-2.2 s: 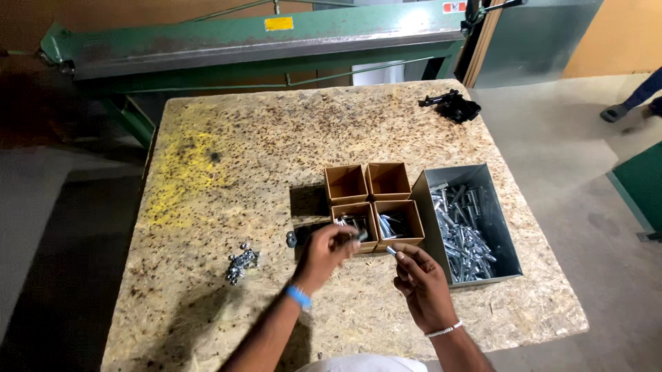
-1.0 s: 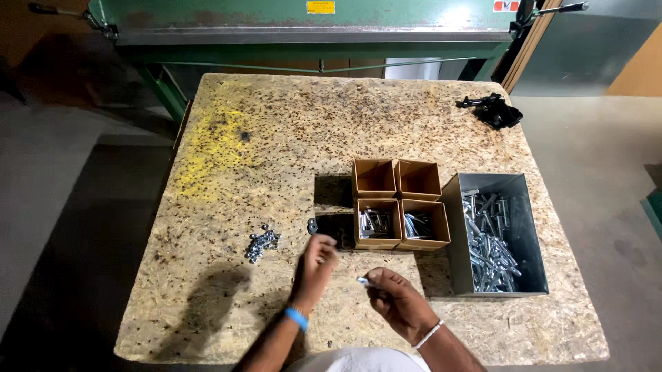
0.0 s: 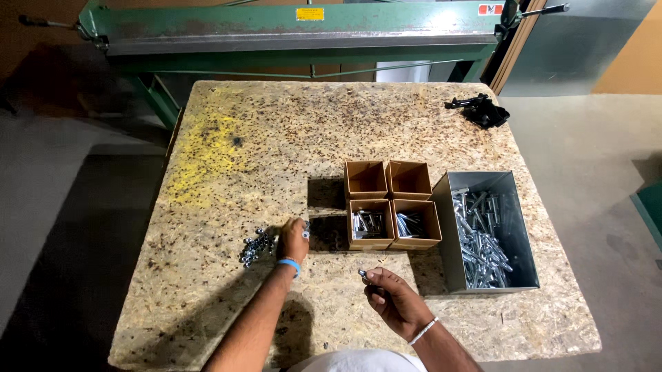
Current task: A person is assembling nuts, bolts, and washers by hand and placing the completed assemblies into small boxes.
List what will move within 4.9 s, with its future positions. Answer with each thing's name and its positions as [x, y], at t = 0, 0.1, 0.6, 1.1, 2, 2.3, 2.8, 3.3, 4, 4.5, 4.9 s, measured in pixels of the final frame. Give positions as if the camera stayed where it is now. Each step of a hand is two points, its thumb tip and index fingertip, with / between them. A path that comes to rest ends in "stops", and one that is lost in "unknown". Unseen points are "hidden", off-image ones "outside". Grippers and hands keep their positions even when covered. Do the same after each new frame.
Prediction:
silver bolt: [362, 273] [361, 274] [349, 273] [342, 273] [357, 278] [363, 280] stops
metal sleeve: [367, 278] [366, 279] [353, 279] [345, 279] [357, 278] [359, 280] stops
flat steel washer: [306, 234] [306, 233] [342, 270] [338, 274] [348, 277] stops
left hand: [301, 238]/[307, 230] [303, 237]/[308, 237] [342, 276]/[343, 269] [285, 254]/[283, 246] [349, 288]/[344, 271] [350, 287]/[344, 276] [346, 285]/[348, 276] [346, 289]/[345, 279] [341, 292]/[337, 246] [340, 286]/[340, 271] [342, 281]/[339, 285]
right hand: [367, 277]/[372, 278] [367, 277]/[370, 278] [351, 272]/[345, 270] [347, 280]/[347, 281] [354, 281]/[360, 280] [351, 285]/[359, 284] stops

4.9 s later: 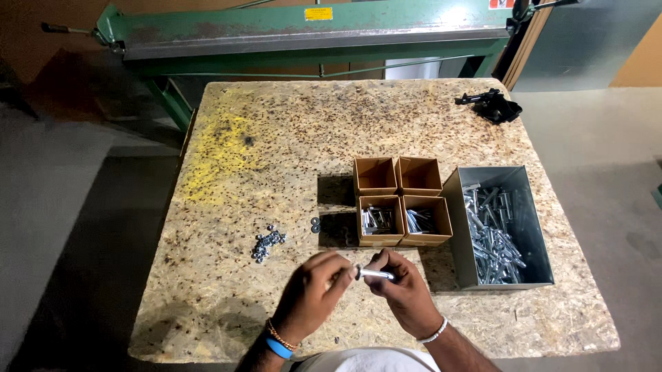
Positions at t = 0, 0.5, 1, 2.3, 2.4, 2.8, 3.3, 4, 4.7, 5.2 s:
silver bolt: [380, 274] [382, 280] [439, 241] hidden hidden hidden hidden hidden hidden hidden
metal sleeve: [374, 274] [376, 278] [437, 240] hidden hidden hidden hidden hidden hidden hidden
silver bolt: hidden hidden hidden [416, 202] [427, 197] [435, 243] [440, 257] [373, 278] [373, 287] [376, 275]
metal sleeve: hidden hidden hidden hidden hidden hidden [388, 217] [357, 281] [374, 287] [377, 275]
left hand: [355, 272]/[352, 276] [361, 274]/[348, 285] [357, 276]/[352, 273] [344, 266]/[340, 266] [350, 261]/[347, 258] [371, 222]/[376, 226] [386, 221]/[385, 220] [363, 287]/[364, 275] [321, 235]/[316, 229] [311, 241]/[311, 246]
right hand: [366, 278]/[372, 277] [367, 284]/[375, 284] [430, 248]/[437, 237] [417, 217]/[420, 200] [424, 215]/[427, 204] [443, 245]/[428, 245] [443, 263]/[439, 266] [381, 274]/[373, 279] [378, 283]/[373, 287] [384, 272]/[379, 275]

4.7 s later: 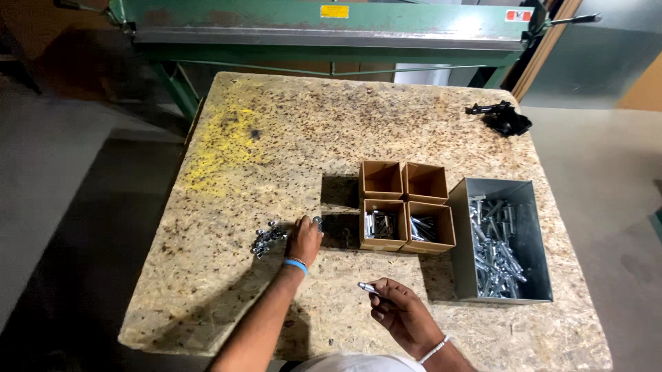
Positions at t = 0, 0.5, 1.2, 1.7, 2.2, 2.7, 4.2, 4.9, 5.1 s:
silver bolt: [372, 290] [377, 278] [363, 280] [361, 273] [362, 274] stops
metal sleeve: [373, 290] [378, 278] [365, 281] [364, 276] stops
flat steel washer: hidden [314, 230] [350, 268] [356, 270] [350, 272] [352, 274] [351, 278] stops
small hex nut: hidden hidden hidden [255, 253] [331, 267] [348, 273] stops
left hand: [322, 233]/[316, 227] [311, 239]/[311, 244] [356, 283]/[353, 269] [264, 254]/[255, 259] [328, 272]/[329, 264] [352, 280]/[349, 271] [349, 282]/[354, 273] [348, 282]/[348, 256] [344, 285]/[348, 263]
right hand: [377, 287]/[373, 290] [385, 276]/[379, 278] [359, 269]/[358, 273] [363, 269]/[368, 273] [373, 269]/[364, 274] [366, 273]/[364, 278] [363, 275]/[363, 282] stops

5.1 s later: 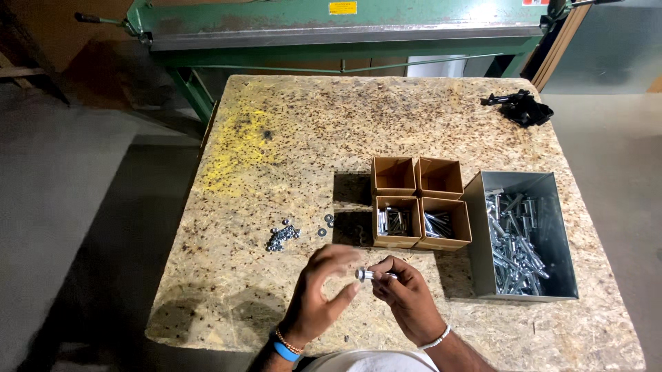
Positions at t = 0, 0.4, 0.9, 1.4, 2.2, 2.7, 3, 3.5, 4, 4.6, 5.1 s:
silver bolt: [380, 275] [380, 275] [383, 282] [519, 239] hidden hidden hidden hidden hidden hidden hidden
metal sleeve: [374, 275] [375, 275] [381, 282] [518, 237] hidden hidden hidden hidden hidden hidden hidden
flat steel washer: [362, 275] [363, 275] [371, 279] [509, 232] hidden hidden hidden hidden hidden hidden hidden
small hex nut: [358, 274] [358, 275] [368, 277] [506, 231] hidden hidden hidden hidden hidden hidden hidden
silver bolt: hidden hidden hidden hidden hidden [465, 208] [460, 255] [453, 266] [408, 263] [388, 283] [381, 289]
metal sleeve: hidden hidden hidden hidden hidden hidden hidden hidden [371, 263] [364, 285] [371, 290]
left hand: [358, 283]/[361, 261] [361, 274]/[356, 283] [372, 283]/[366, 281] [359, 278]/[357, 259] [353, 279]/[353, 269] [380, 257]/[379, 248] [398, 221]/[399, 222] [392, 209]/[388, 215] [365, 269]/[366, 258] [362, 290]/[363, 281] [371, 294]/[372, 283]
right hand: [375, 274]/[373, 278] [375, 275]/[374, 279] [386, 277]/[383, 281] [508, 248]/[522, 234] [440, 227]/[434, 226] [467, 209]/[463, 206] [459, 257]/[456, 250] [458, 269]/[453, 263] [411, 267]/[409, 265] [399, 282]/[401, 285] [386, 279]/[376, 272]

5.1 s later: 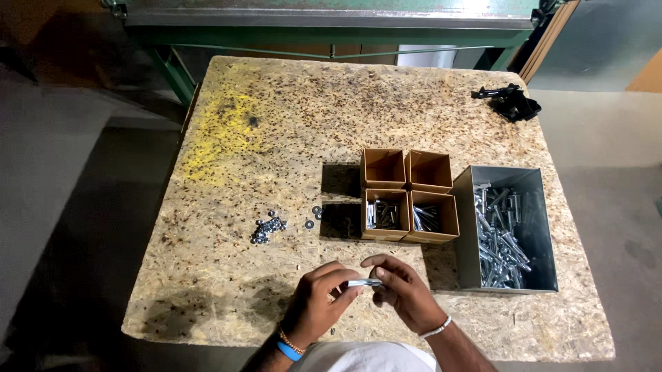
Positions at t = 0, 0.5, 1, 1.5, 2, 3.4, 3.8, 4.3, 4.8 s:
silver bolt: [370, 282] [367, 289] [376, 274] [372, 271] [364, 266] [373, 272] [374, 273] [371, 276] [369, 272]
metal sleeve: [360, 283] [369, 290] [378, 275] [374, 274] [366, 269] [375, 274] [376, 276] [373, 279] [370, 274]
flat steel washer: [309, 224] [309, 224] [312, 224] [348, 248] [360, 261] [365, 266] [368, 270] [364, 274] [362, 269]
left hand: [361, 288]/[361, 276] [326, 241]/[326, 235] [312, 228]/[312, 224] [349, 254]/[353, 248] [348, 277]/[345, 252] [366, 272]/[364, 256] [368, 274]/[367, 264] [365, 281]/[365, 269] [362, 277]/[357, 268]
right hand: [376, 272]/[365, 265] [370, 286]/[375, 287] [378, 273]/[376, 273] [374, 266]/[375, 270] [367, 264]/[365, 266] [371, 268]/[372, 262] [370, 271]/[370, 274] [367, 273]/[369, 278] [364, 271]/[364, 274]

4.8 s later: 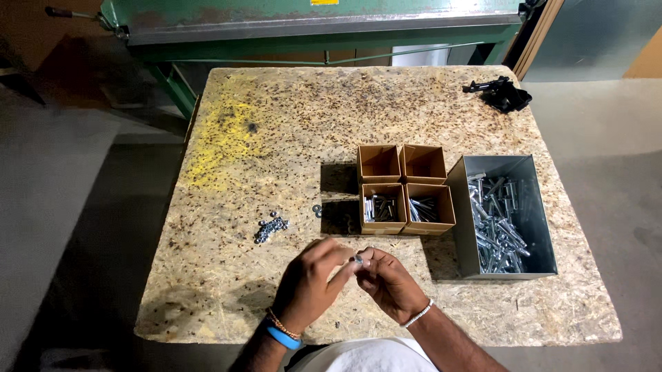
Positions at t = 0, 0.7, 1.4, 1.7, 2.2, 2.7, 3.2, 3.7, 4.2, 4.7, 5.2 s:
silver bolt: [366, 262] [394, 248] [418, 236] [509, 225] hidden hidden hidden hidden hidden hidden hidden
metal sleeve: [367, 265] [394, 249] [418, 236] [509, 225] hidden hidden hidden hidden hidden hidden hidden
flat steel washer: [359, 259] [386, 244] [410, 231] [502, 217] hidden hidden hidden hidden hidden hidden hidden
small hex nut: [355, 259] [385, 242] [407, 229] [499, 213] hidden hidden hidden hidden hidden hidden hidden
silver bolt: hidden hidden hidden hidden hidden [412, 192] [456, 237] [446, 245] [391, 250] [358, 271] [373, 258]
metal sleeve: hidden hidden hidden hidden hidden hidden hidden [394, 203] [355, 254] [361, 276] [376, 261]
left hand: [357, 264]/[352, 256] [360, 258]/[361, 254] [378, 262]/[371, 242] [369, 262]/[366, 237] [362, 261]/[359, 244] [365, 247]/[360, 239] [378, 199]/[382, 202] [389, 208]/[386, 207] [357, 259]/[356, 249] [363, 274]/[351, 257] [312, 213]/[315, 212]
right hand: [362, 262]/[362, 264] [361, 265]/[359, 263] [424, 238]/[418, 239] [500, 222]/[504, 213] [422, 211]/[413, 201] [412, 201]/[423, 200] [462, 237]/[455, 238] [455, 252]/[446, 246] [389, 252]/[387, 252] [363, 266]/[364, 274] [377, 252]/[374, 259]

